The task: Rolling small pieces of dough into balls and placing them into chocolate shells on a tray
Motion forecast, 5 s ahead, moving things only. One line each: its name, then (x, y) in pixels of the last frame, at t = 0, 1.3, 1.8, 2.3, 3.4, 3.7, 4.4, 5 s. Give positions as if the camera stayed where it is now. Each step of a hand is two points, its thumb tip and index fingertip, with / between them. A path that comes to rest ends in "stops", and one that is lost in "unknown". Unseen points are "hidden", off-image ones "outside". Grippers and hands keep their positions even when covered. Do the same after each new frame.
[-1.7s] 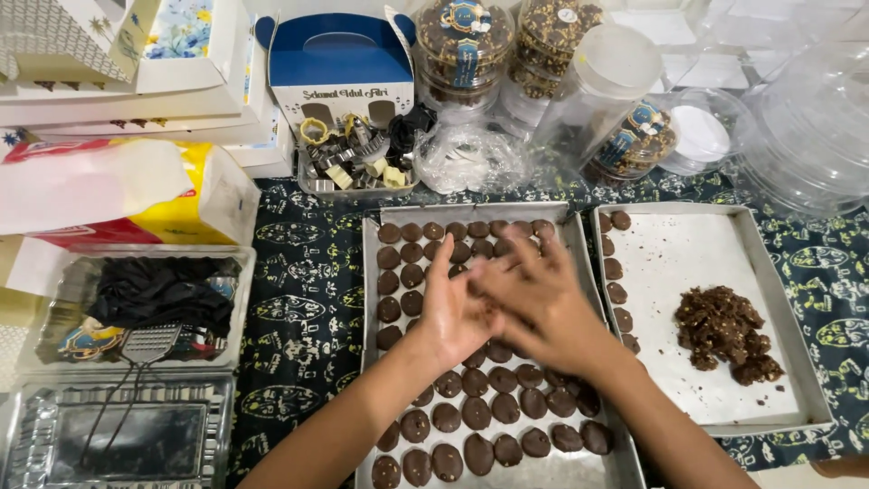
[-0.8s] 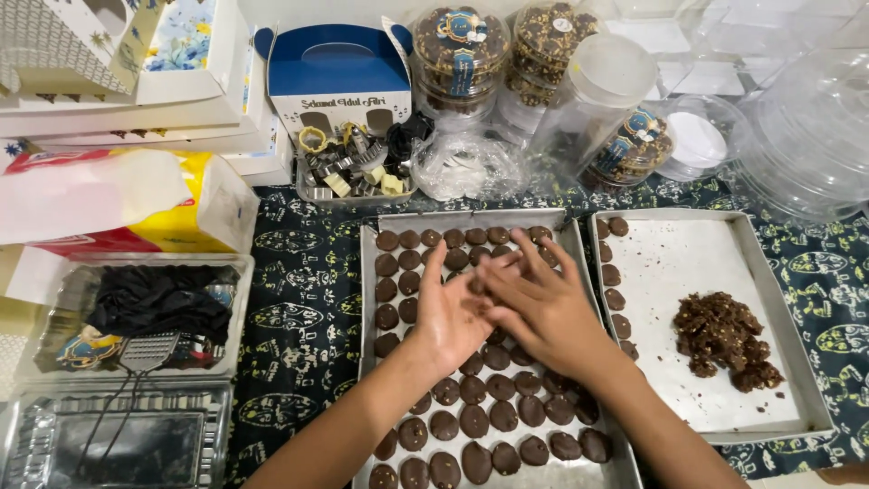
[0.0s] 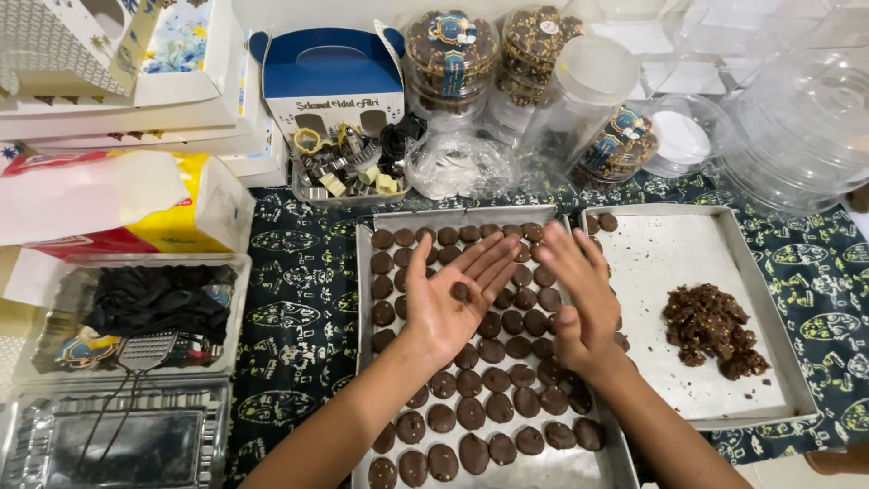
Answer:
smooth chocolate dough piece: (460, 292) (463, 284) (513, 286) (608, 249) (602, 245) stops
left hand: (427, 235)/(497, 238) (406, 229)/(492, 217) (413, 233)/(490, 222) (413, 229)/(489, 217) (410, 227)/(491, 219) (410, 230)/(489, 221) (406, 232)/(476, 226) (412, 233)/(478, 228)
right hand: (564, 315)/(537, 254) (469, 305)/(464, 281) (502, 297)/(501, 275) (618, 246)/(613, 242) (611, 259)/(614, 238) (628, 259)/(628, 239) (714, 321)/(711, 290) (726, 312)/(733, 301)

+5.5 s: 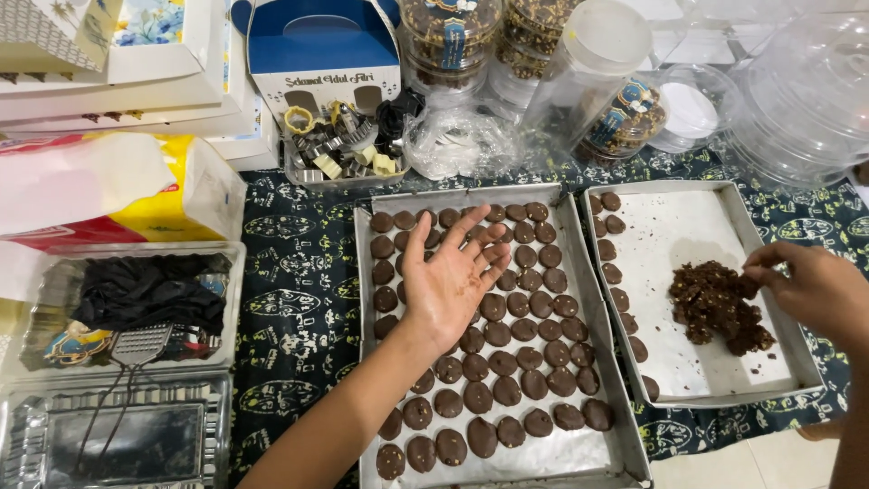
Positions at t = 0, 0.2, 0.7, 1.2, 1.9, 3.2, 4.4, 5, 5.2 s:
smooth chocolate dough piece: hidden hidden hidden hidden hidden hidden (712, 228) (537, 258) (465, 270)
rough chocolate dough lump: (747, 285) (734, 271) (699, 251) hidden hidden (692, 254) (696, 245) stops
left hand: (427, 215)/(489, 210) (429, 215)/(493, 211) (431, 214)/(498, 210) (447, 209)/(514, 209) (479, 224)/(511, 222) (482, 227)/(514, 228) (465, 220)/(508, 226) (451, 211)/(506, 213) (445, 216)/(504, 219)
right hand: (751, 271)/(749, 271) (742, 263)/(743, 259) (713, 249)/(717, 241) (617, 240)/(591, 223) (676, 206)/(643, 191) (700, 249)/(702, 248) (711, 237)/(713, 233) (529, 285)/(502, 251) (485, 277)/(478, 264)

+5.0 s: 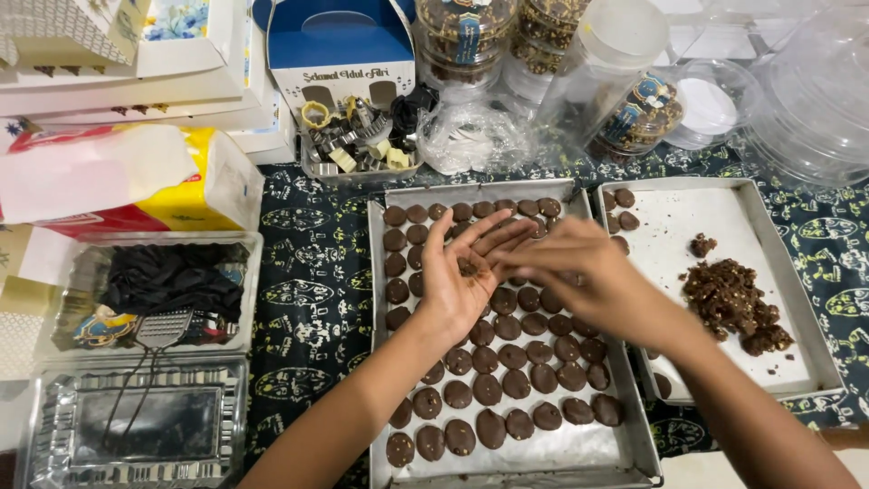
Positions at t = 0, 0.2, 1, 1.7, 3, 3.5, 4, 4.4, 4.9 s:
smooth chocolate dough piece: (541, 257) (469, 268) (464, 263) hidden (485, 262) hidden hidden hidden (485, 251)
left hand: (455, 210)/(511, 212) (450, 214)/(509, 217) (444, 206)/(496, 211) (416, 207)/(505, 201) (434, 227)/(513, 233) (424, 228)/(509, 232) (436, 231)/(504, 244) (437, 223)/(508, 229) (437, 223)/(504, 232)
right hand: (532, 284)/(505, 250) (488, 275)/(481, 262) (577, 224)/(569, 204) (478, 314)/(477, 286) (496, 297)/(476, 245) (510, 333)/(473, 303) (497, 309)/(469, 236) (542, 350)/(455, 287) (513, 296)/(484, 236)

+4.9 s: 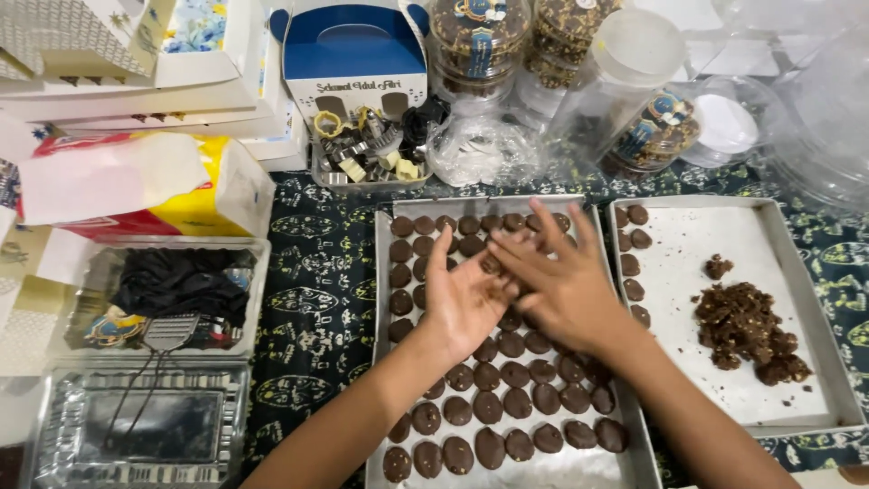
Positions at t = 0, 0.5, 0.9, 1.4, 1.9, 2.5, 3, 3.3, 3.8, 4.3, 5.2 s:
left hand: (443, 234)/(511, 245) (435, 227)/(522, 239) (440, 237)/(521, 249) (435, 231)/(524, 243) (449, 239)/(521, 254) (451, 234)/(524, 250) (455, 237)/(520, 255) (449, 240)/(520, 256) (438, 225)/(528, 234) (438, 242)/(511, 254) (437, 236)/(517, 244)
right hand: (515, 313)/(489, 249) (531, 337)/(472, 314) (527, 287)/(495, 267) (539, 287)/(503, 281) (511, 363)/(465, 301) (494, 338)/(468, 300) (520, 324)/(487, 254) (531, 322)/(497, 263) (526, 381)/(459, 322) (492, 301)/(485, 248) (525, 298)/(494, 269)

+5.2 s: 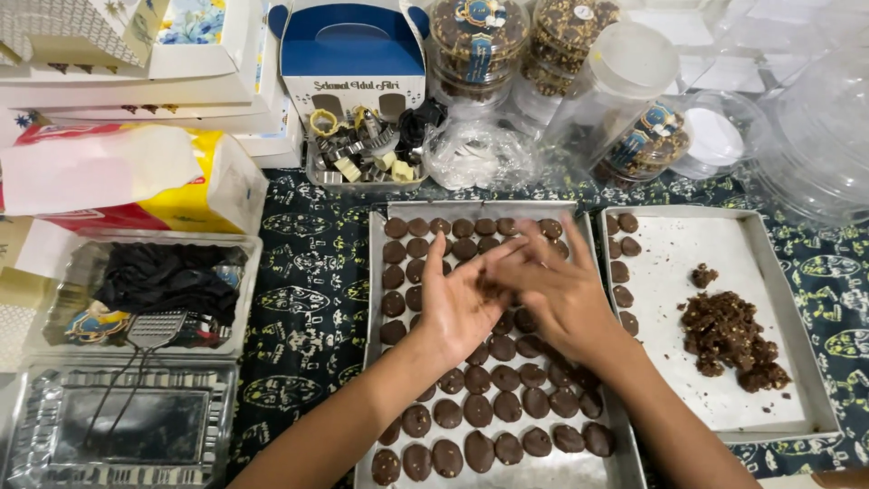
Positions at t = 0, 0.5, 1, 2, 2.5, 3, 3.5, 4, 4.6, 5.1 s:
smooth chocolate dough piece: hidden hidden (485, 272) hidden hidden hidden (478, 289) (483, 290) (569, 269) (654, 275)
left hand: (433, 237)/(511, 247) (429, 237)/(508, 245) (437, 240)/(508, 251) (434, 229)/(521, 231) (420, 235)/(474, 215) (428, 225)/(506, 236) (439, 226)/(523, 232) (439, 224)/(504, 232) (440, 223)/(514, 225) (447, 226)/(520, 224)
right hand: (520, 300)/(489, 271) (506, 343)/(451, 309) (511, 316)/(481, 268) (456, 344)/(434, 238) (435, 340)/(423, 226) (475, 257)/(452, 200) (480, 262)/(470, 208) (492, 303)/(489, 285) (583, 279)/(581, 255) (664, 274)/(660, 274)

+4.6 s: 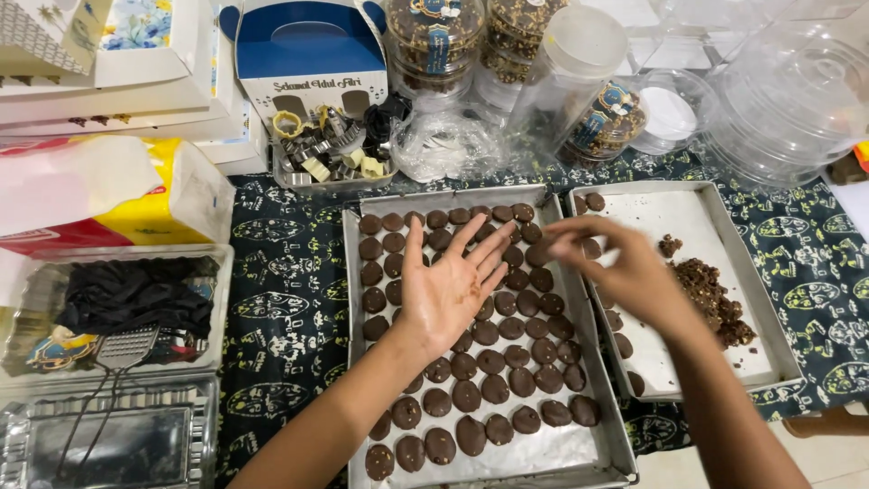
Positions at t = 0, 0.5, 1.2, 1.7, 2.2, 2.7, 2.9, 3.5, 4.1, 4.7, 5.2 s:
smooth chocolate dough piece: (538, 253) (621, 252) (608, 248) stops
rough chocolate dough lump: (669, 246) (669, 246) (669, 246) (669, 246) (667, 247) (660, 251) (661, 249) (691, 246) (682, 245) (647, 217) hidden
right hand: (550, 260)/(547, 238) (629, 250)/(626, 250) (611, 259)/(610, 243) (630, 252)/(629, 234) (653, 258)/(667, 243) (656, 256)/(667, 246) (659, 254)/(665, 246) (697, 242)/(694, 235) (685, 239)/(693, 244) (665, 236)/(644, 213) (604, 252)/(592, 227)

